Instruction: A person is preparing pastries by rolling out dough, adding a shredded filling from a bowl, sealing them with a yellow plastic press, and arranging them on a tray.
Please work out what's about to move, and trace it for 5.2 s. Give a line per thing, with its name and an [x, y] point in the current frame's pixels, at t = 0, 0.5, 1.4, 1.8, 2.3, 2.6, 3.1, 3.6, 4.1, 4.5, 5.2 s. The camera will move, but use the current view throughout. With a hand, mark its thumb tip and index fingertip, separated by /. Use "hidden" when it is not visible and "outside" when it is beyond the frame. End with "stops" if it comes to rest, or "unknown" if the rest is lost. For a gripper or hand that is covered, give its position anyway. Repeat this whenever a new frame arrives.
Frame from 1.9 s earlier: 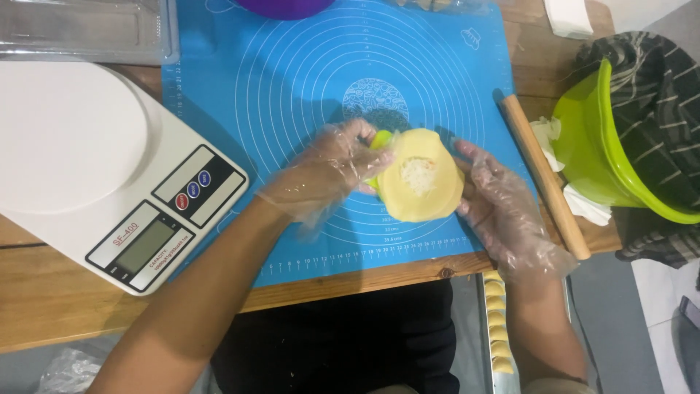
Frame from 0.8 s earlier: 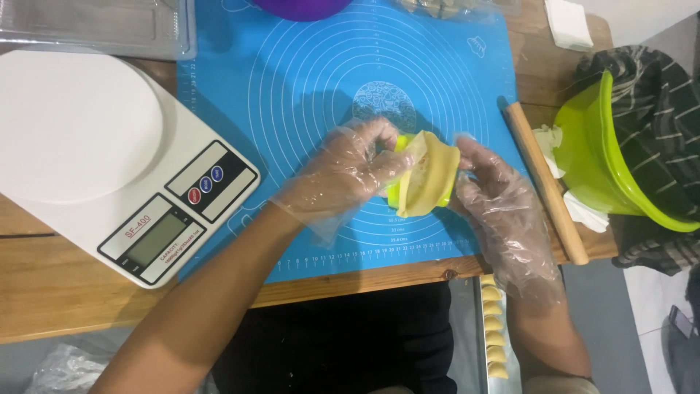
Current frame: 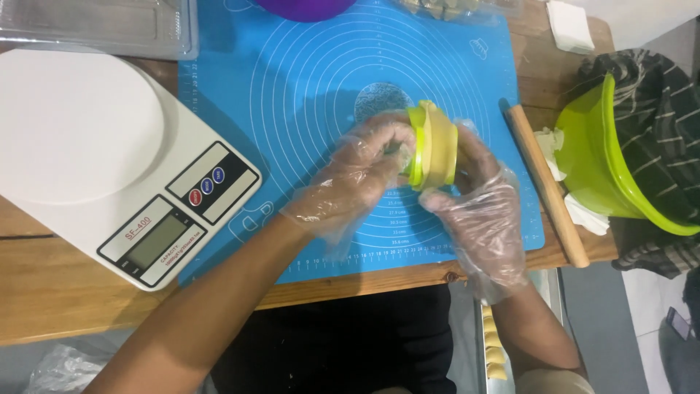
yellow-green plastic pastry press: [422, 148] [422, 138] [409, 148] [406, 142] [405, 133] [415, 128] [421, 142] [425, 145] [414, 137] [410, 146] [409, 145]
filled dough pastry: [440, 146] [448, 131] [413, 131] [406, 127] [403, 125] [405, 131] [413, 150] [415, 152] [394, 135] stops
left hand: [410, 154]/[411, 163] [417, 148]/[395, 125] [431, 167]/[410, 134] [420, 158]/[401, 130] [423, 141]/[401, 118] [427, 161]/[411, 121] [420, 166]/[409, 134] [413, 173]/[400, 145] [410, 162]/[408, 118] [406, 173]/[415, 130] [398, 176]/[409, 139]
right hand: [416, 197]/[449, 121] [431, 166]/[464, 106] [472, 88]/[415, 131] [465, 90]/[410, 129] [448, 93]/[419, 116] [498, 73]/[428, 116] [492, 84]/[429, 129] [503, 91]/[429, 118] [470, 99]/[451, 89] [428, 128]/[436, 109] [428, 116]/[428, 122]

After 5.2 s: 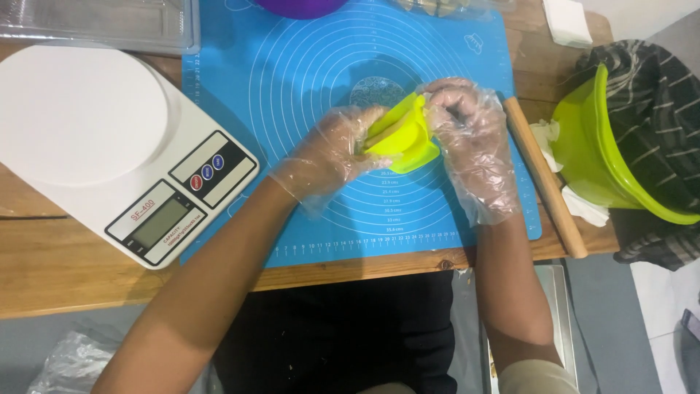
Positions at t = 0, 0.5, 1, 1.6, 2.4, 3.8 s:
yellow-green plastic pastry press: [402, 135] [402, 127] [393, 102] [385, 90] [391, 88] [390, 98]
filled dough pastry: [387, 129] hidden hidden hidden [372, 87] hidden
strip of excess dough: [424, 101] [431, 111] [431, 133] [386, 174] [409, 179] [409, 179]
left hand: [392, 164]/[403, 129] [396, 161]/[405, 125] [399, 135]/[396, 116] [395, 120]/[387, 103] [399, 128]/[380, 91] [396, 105]/[378, 72]
right hand: [417, 104]/[418, 109] [436, 91]/[440, 102] [432, 107]/[422, 100] [392, 171]/[382, 173] [463, 81]/[420, 85] [401, 101]/[406, 80]

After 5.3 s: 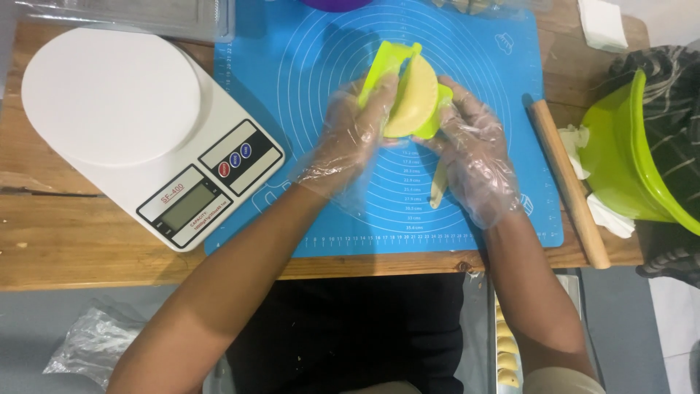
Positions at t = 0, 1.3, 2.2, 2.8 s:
yellow-green plastic pastry press: [401, 88] [444, 106] [428, 83] [341, 91]
filled dough pastry: [413, 97] hidden [454, 88] [465, 140]
left hand: [397, 79]/[410, 88] [447, 150]/[449, 93] [425, 114]/[418, 61] [329, 104]/[334, 100]
right hand: [438, 107]/[434, 78] [433, 100]/[430, 96] [469, 87]/[440, 85] [476, 146]/[445, 122]

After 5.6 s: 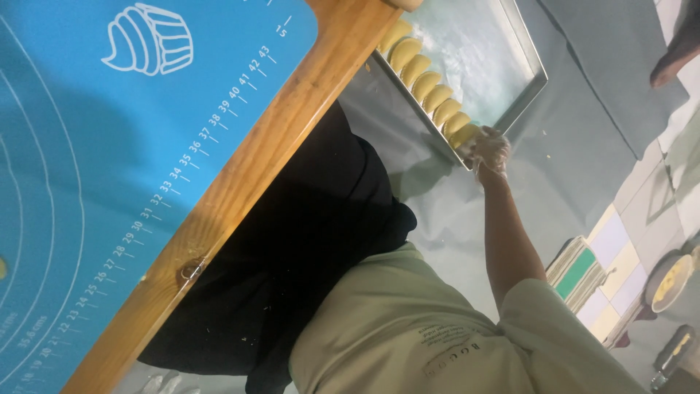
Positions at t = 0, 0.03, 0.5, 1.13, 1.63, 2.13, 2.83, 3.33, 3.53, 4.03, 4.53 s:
filled dough pastry: [466, 138] [465, 137] [458, 168] stops
right hand: [480, 129]/[487, 127] [479, 129]/[486, 126] [575, 118]/[573, 116] outside outside outside outside outside outside outside outside

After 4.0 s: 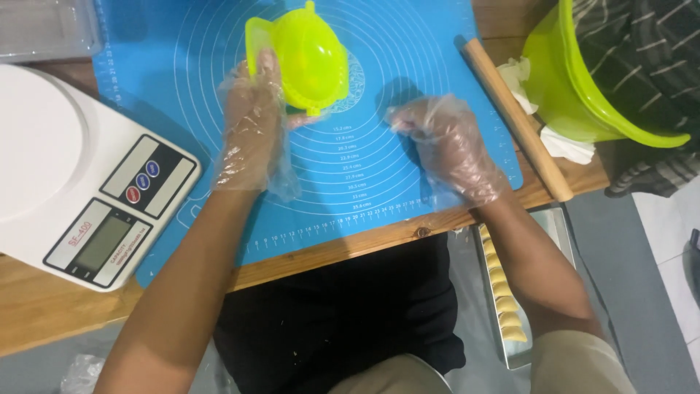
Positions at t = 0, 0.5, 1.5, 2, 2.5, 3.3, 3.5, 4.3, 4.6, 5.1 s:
yellow-green plastic pastry press: [301, 59] [313, 60] [403, 17] [428, 6] stops
strip of excess dough: [409, 128] [421, 118] [403, 132] [396, 132] [418, 120] hidden hidden hidden hidden hidden
wooden rolling pin: [517, 120] [517, 120] [517, 120] [517, 120] [517, 120] [517, 120] [517, 120] [515, 77] [507, 90] [498, 80]
left hand: [270, 53]/[276, 47] [293, 37]/[300, 58] [383, 16]/outside [404, 62]/[398, 40] [402, 60]/[408, 36] [391, 65]/[400, 53] [394, 72]/[396, 63] [384, 84]/[383, 77] [381, 75]/[389, 71] [377, 81]/[379, 80]
right hand: [405, 118]/[393, 123] [401, 117]/[410, 106] [415, 139]/[428, 117] [416, 134]/[406, 122] [428, 126]/[430, 115] outside [596, 156]/[590, 147] [520, 110]/[517, 92] [505, 111]/[502, 98] [553, 128]/[541, 140]

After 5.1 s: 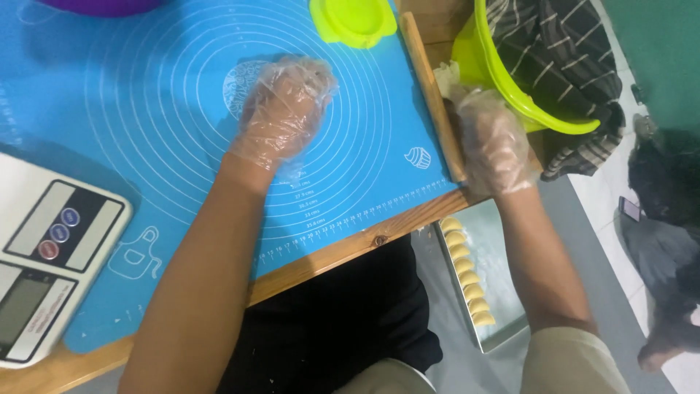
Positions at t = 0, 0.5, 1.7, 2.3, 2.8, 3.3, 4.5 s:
crumpled white tissue: [448, 80] [463, 79] [400, 213] [420, 118] [412, 95] [360, 130] [374, 126]
left hand: [314, 95]/[316, 93] [312, 93]/[324, 91] [309, 96]/[320, 93] [311, 98]/[319, 94] [323, 90]/[318, 70] [312, 80]/[300, 42] [313, 84]/[301, 45]
right hand: [486, 126]/[477, 137] [464, 84]/[456, 69] [445, 207]/[414, 216] [408, 111]/[422, 136] [426, 100]/[424, 104] [379, 115]/[347, 100] [355, 126]/[364, 127]

